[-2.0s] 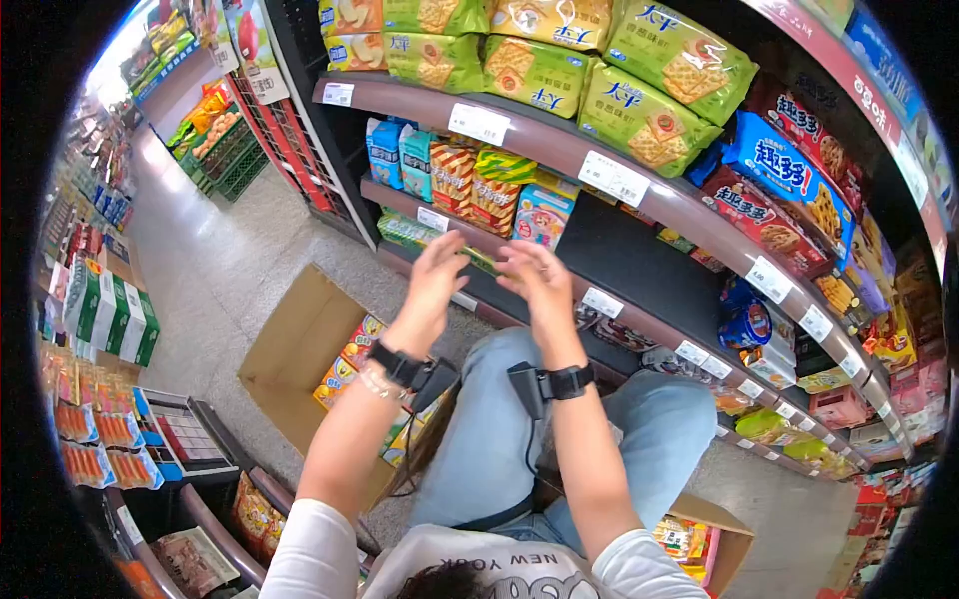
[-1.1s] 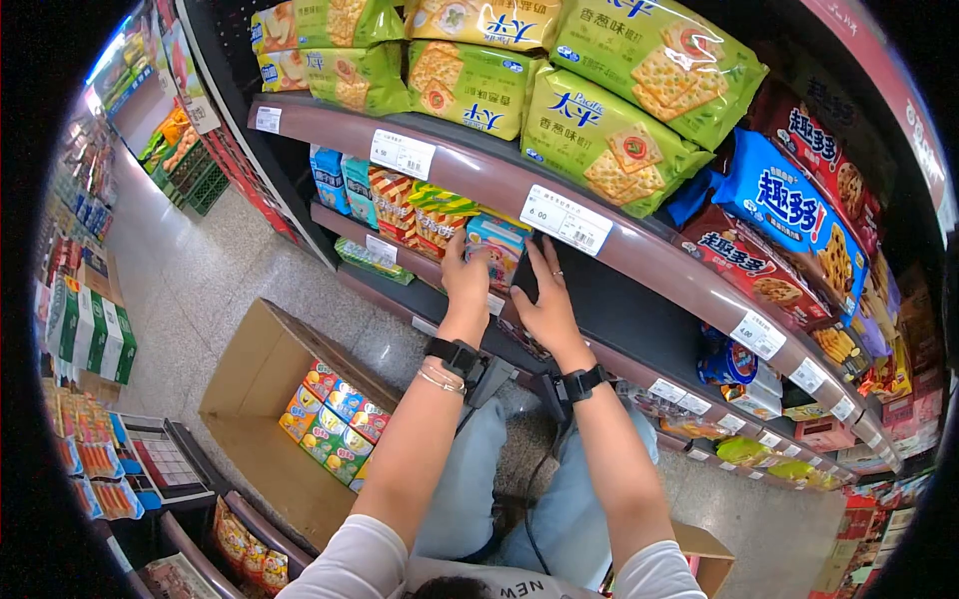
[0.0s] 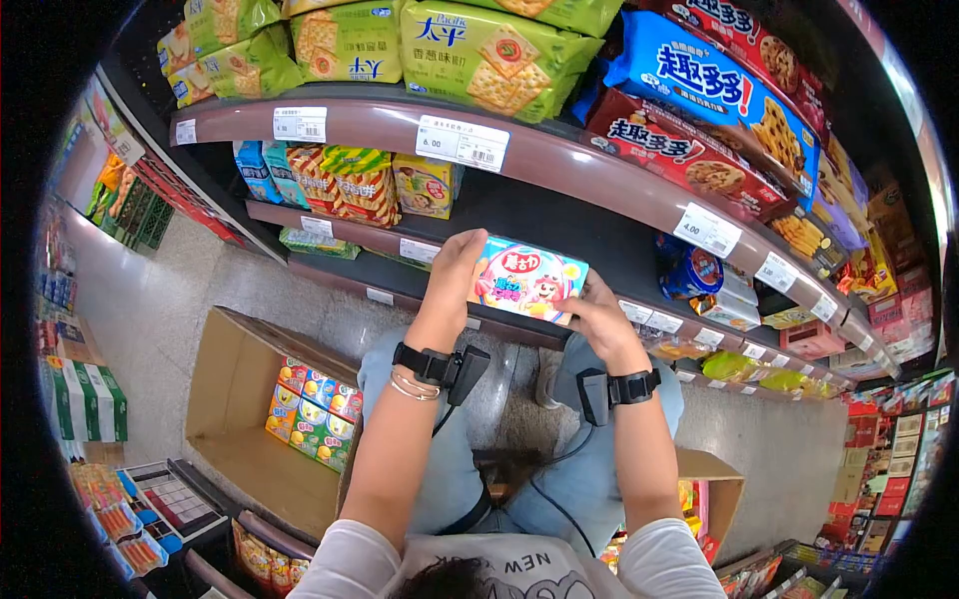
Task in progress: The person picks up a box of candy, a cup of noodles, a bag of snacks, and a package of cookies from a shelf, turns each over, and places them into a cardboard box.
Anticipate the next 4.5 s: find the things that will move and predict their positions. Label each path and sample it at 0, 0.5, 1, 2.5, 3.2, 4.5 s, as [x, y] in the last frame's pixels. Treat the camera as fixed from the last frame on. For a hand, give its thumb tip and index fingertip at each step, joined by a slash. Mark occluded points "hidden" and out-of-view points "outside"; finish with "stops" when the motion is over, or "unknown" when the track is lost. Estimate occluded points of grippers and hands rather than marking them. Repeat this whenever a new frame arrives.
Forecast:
light blue and pink biscuit box: [527, 280] [536, 289] [519, 273] [547, 314] [554, 278] [356, 371]
left hand: [479, 234]/[485, 235] [494, 239]/[496, 246] [519, 270]/[509, 258] [548, 301]/[517, 259] [512, 265]/[518, 255] [314, 364]/[321, 327]
right hand: [557, 301]/[563, 274] [557, 292]/[560, 275] [535, 297]/[537, 274] [555, 289]/[560, 242] [585, 267]/[590, 240] [396, 357]/[404, 303]

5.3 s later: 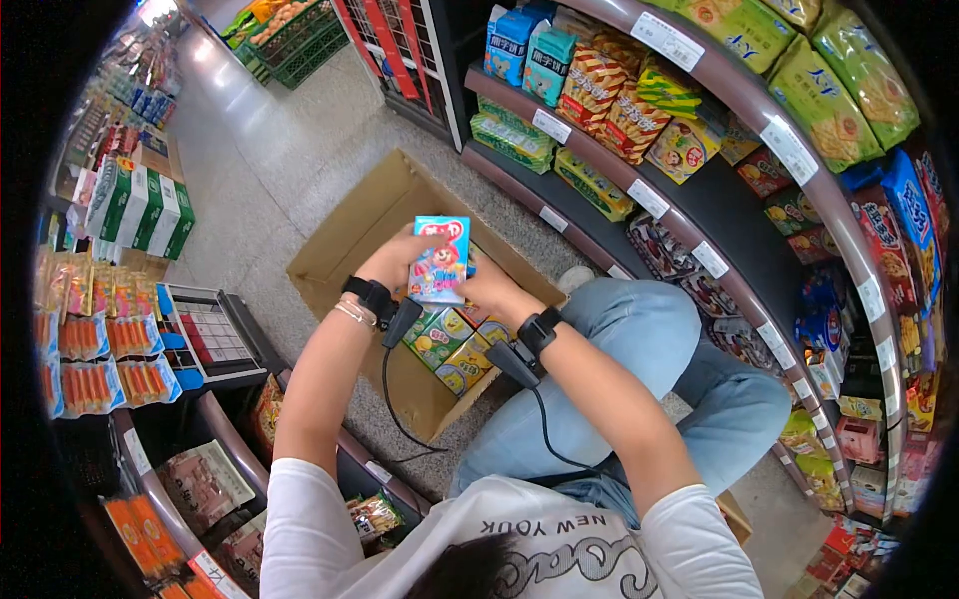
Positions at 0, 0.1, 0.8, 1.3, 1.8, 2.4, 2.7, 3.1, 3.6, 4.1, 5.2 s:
light blue and pink biscuit box: [439, 259] [450, 267] [496, 332] [510, 329] [516, 310] hidden hidden hidden hidden hidden hidden
left hand: [450, 235]/[450, 232] [459, 243]/[461, 238] [494, 307]/[493, 290] [492, 311]/[497, 303] [470, 220]/[474, 229] [695, 188]/[687, 181] [694, 171]/[679, 151] [605, 182]/[590, 166] [541, 279]/[535, 265] [681, 219]/[664, 204] [694, 148]/[677, 132]
right hand: [448, 285]/[455, 262] [454, 286]/[457, 271] [463, 227]/[459, 221] [489, 189]/[479, 186] [534, 171]/[529, 162] [727, 193]/[723, 180] [720, 180]/[726, 162] [710, 182]/[720, 167] [719, 224]/[732, 207] [750, 240]/[755, 221] [715, 170]/[728, 153]

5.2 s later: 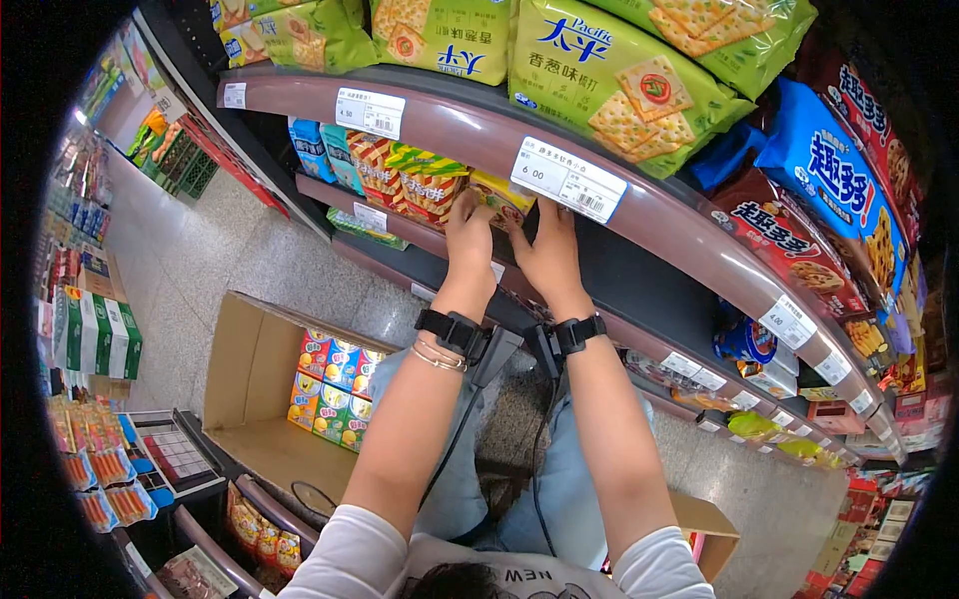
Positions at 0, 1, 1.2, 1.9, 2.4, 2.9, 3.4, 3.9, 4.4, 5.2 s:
yellow biscuit box: [502, 201] [565, 271] [555, 261] [581, 268] [583, 264] [600, 268] [602, 269] [573, 296] [282, 389] [327, 363]
left hand: [488, 204]/[476, 186] [553, 214]/[560, 216] [541, 211]/[542, 211] [553, 223]/[557, 221] [547, 207]/[559, 230] [589, 240]/[578, 250] [575, 242]/[571, 246] [535, 291]/[537, 286] [281, 356]/[308, 351] [322, 352]/[328, 357]
right hand: [518, 222]/[533, 193] [584, 255]/[597, 227] [549, 294]/[583, 225] [612, 279]/[620, 242] [644, 245]/[635, 245] [659, 248]/[643, 255] [640, 259]/[636, 253] [597, 333]/[612, 296] [309, 461]/[288, 388] [324, 359]/[325, 363]

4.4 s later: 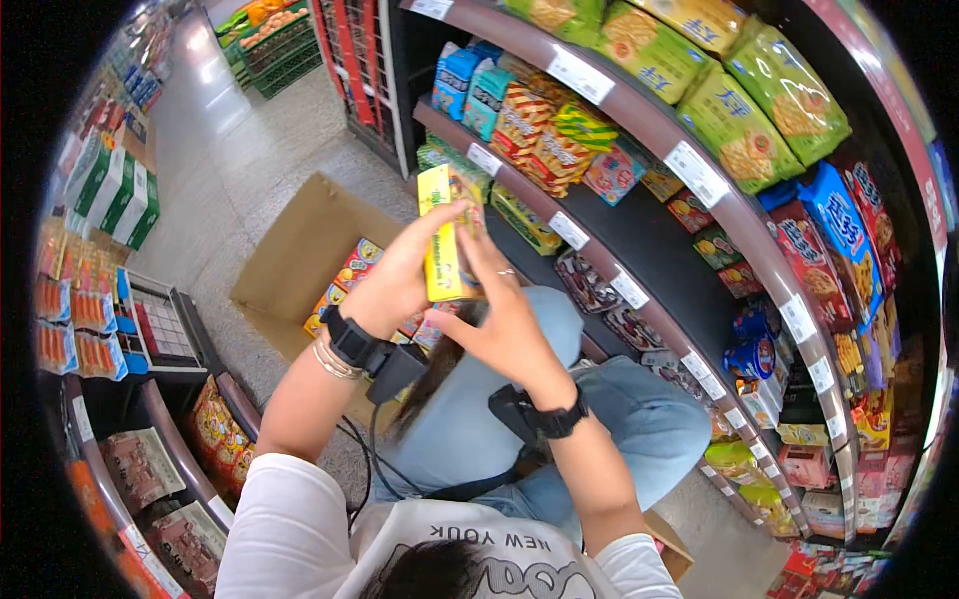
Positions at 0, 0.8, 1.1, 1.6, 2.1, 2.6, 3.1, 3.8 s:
yellow biscuit box: [448, 234] [391, 272] [417, 287] [440, 313] [445, 312] [450, 299] hidden hidden
left hand: [457, 207]/[477, 216] [390, 262]/[391, 269] [400, 280]/[403, 287] [422, 294]/[424, 301] [426, 291]/[430, 297] [405, 252]/[414, 257] [480, 223]/[486, 222] [608, 191]/[605, 190]
right hand: [440, 311]/[469, 229] [389, 269]/[385, 274] [376, 265]/[402, 279] [392, 270]/[419, 283] [398, 264]/[420, 278] [400, 251]/[396, 256] [549, 240]/[534, 228] [656, 228]/[648, 219]

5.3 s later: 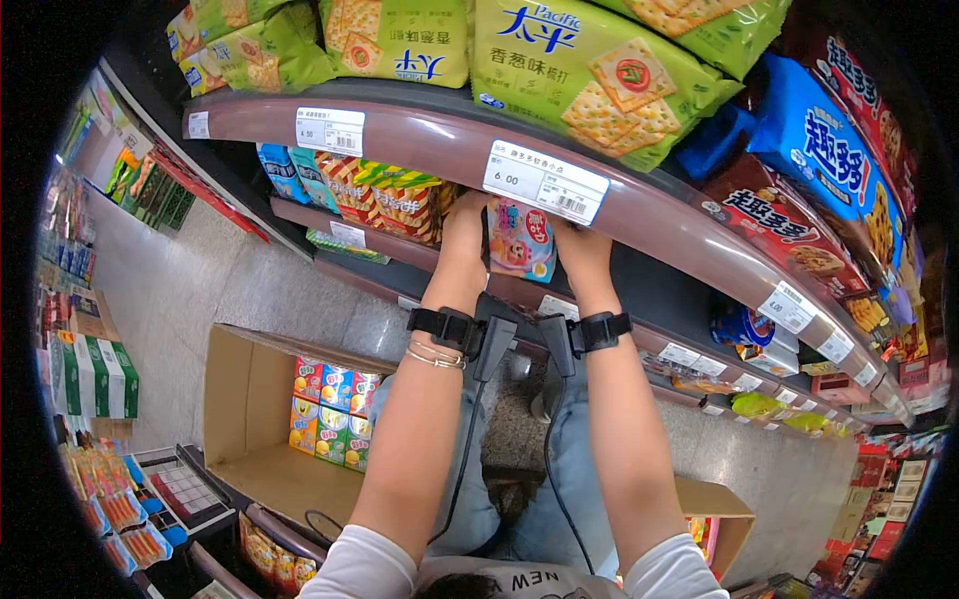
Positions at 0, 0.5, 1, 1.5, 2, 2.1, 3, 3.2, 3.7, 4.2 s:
light blue and pink biscuit box: [520, 240] [545, 262] [542, 260] [547, 259] [546, 264] [545, 263] [540, 263] [516, 286] [291, 398] [277, 407]
left hand: [489, 195]/[491, 191] [532, 207]/[540, 201] [526, 203]/[531, 197] [541, 214]/[534, 200] [583, 239]/[569, 214] [581, 235]/[568, 212] [520, 200]/[543, 208] [492, 233]/[516, 242] [252, 421]/[261, 381] [251, 375]/[268, 371]
right hand: [544, 211]/[558, 191] [588, 236]/[594, 220] [573, 232]/[577, 213] [577, 232]/[584, 213] [594, 224]/[584, 212] [595, 223]/[585, 212] [577, 252]/[576, 226] [560, 286]/[548, 255] [300, 396]/[294, 346] [255, 402]/[269, 378]

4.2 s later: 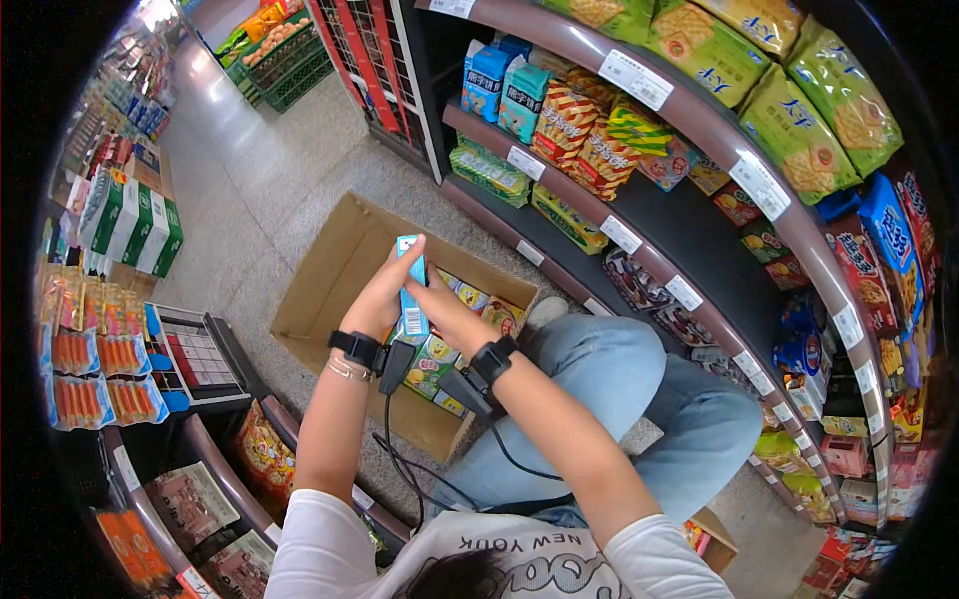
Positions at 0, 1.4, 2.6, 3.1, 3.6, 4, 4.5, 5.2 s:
light blue and pink biscuit box: [667, 163] [667, 163] [667, 163] [667, 163] hidden hidden hidden [700, 236]
left hand: [421, 240]/[428, 246] [461, 311]/[446, 304] [536, 200]/[533, 191] [680, 211]/[671, 197] [671, 174]/[674, 151] [663, 174]/[662, 157] [673, 156]/[664, 146] [709, 183]/[704, 178]
right hand: [403, 271]/[413, 257] [451, 267]/[449, 268] [608, 234]/[595, 223] [706, 234]/[701, 220] [693, 195]/[691, 189] [687, 197]/[690, 186] [685, 203]/[692, 192] [732, 225]/[733, 216]

